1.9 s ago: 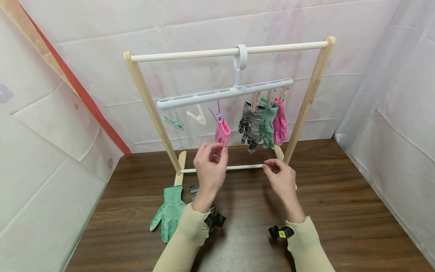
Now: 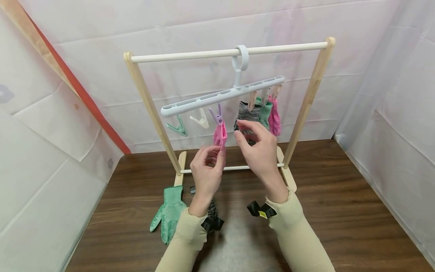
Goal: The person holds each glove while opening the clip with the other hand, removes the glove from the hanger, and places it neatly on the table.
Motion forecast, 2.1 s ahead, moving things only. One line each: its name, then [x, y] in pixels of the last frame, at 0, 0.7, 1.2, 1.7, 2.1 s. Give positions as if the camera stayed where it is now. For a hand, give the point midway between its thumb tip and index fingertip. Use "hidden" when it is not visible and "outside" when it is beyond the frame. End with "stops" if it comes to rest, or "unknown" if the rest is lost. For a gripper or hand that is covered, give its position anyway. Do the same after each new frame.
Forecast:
right hand: [230, 127] [218, 118] [214, 115] [209, 111] unknown

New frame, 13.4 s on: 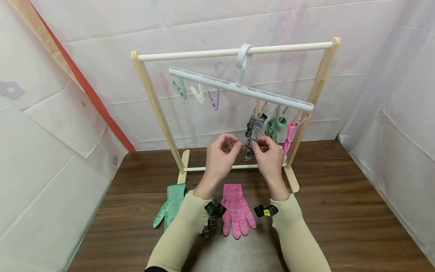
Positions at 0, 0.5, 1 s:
left hand: [234, 142] [239, 129] [250, 114]

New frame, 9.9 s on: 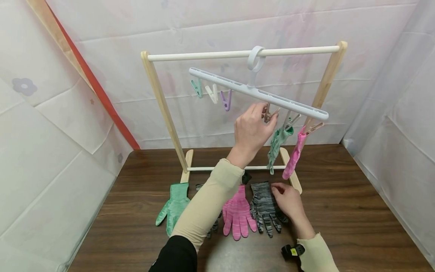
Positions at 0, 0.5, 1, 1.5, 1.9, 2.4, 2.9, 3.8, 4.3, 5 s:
green knit glove: [279, 144] [279, 144] [279, 144] [279, 144] [279, 144] [279, 144] [276, 144] [273, 151] [270, 158] [268, 171]
left hand: [268, 112] [267, 112] [267, 111] [267, 111] [268, 112] [268, 111] [267, 112] [266, 115] [278, 120] [280, 120]
right hand: [268, 187] [264, 183] [263, 178] [267, 171] [274, 156] [272, 146] [271, 144] [274, 149] [271, 151] [269, 152]

